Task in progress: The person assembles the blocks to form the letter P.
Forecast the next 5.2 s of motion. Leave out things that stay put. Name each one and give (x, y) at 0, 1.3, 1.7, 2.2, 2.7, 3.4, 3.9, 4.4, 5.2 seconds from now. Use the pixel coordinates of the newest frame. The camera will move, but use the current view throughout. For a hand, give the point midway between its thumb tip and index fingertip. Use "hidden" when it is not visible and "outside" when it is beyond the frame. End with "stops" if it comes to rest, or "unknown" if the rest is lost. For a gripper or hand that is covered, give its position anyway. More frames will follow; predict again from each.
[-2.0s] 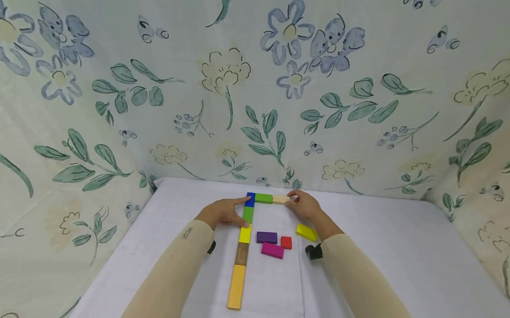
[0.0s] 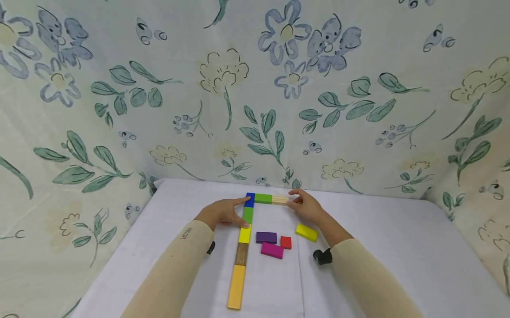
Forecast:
yellow rectangular block: (307, 232) (303, 234) (303, 235) (297, 215) (294, 212) stops
right hand: (292, 200) (311, 235) (311, 238) (303, 218) (301, 214) (300, 215) (300, 215) (300, 213) (287, 225)

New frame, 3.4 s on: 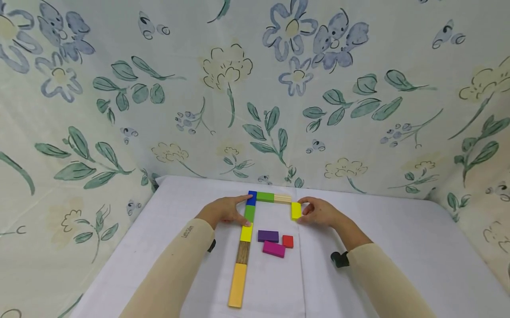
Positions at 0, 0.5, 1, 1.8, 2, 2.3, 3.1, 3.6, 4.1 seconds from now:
right hand: (302, 214) (303, 214) (302, 212) (289, 224) (280, 237) (278, 241) (273, 231) stops

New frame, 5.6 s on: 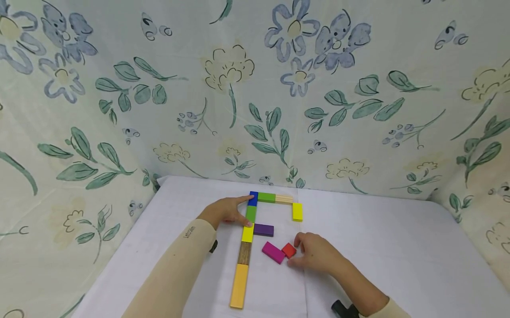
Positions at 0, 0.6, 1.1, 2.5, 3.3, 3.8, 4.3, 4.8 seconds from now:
small red block: (288, 250) (288, 243) (281, 231) stops
magenta rectangular block: (273, 253) (273, 253) (273, 253) (273, 253) (272, 255) (272, 257) (275, 244) (292, 228)
right hand: (295, 258) (295, 251) (288, 237) (284, 236) (278, 256) (278, 260) (280, 248) (298, 233)

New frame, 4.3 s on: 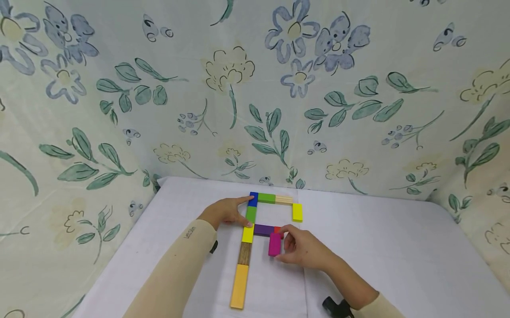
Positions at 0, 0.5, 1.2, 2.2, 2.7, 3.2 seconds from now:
magenta rectangular block: (275, 244) (292, 228) stops
right hand: (281, 248) (298, 233) stops

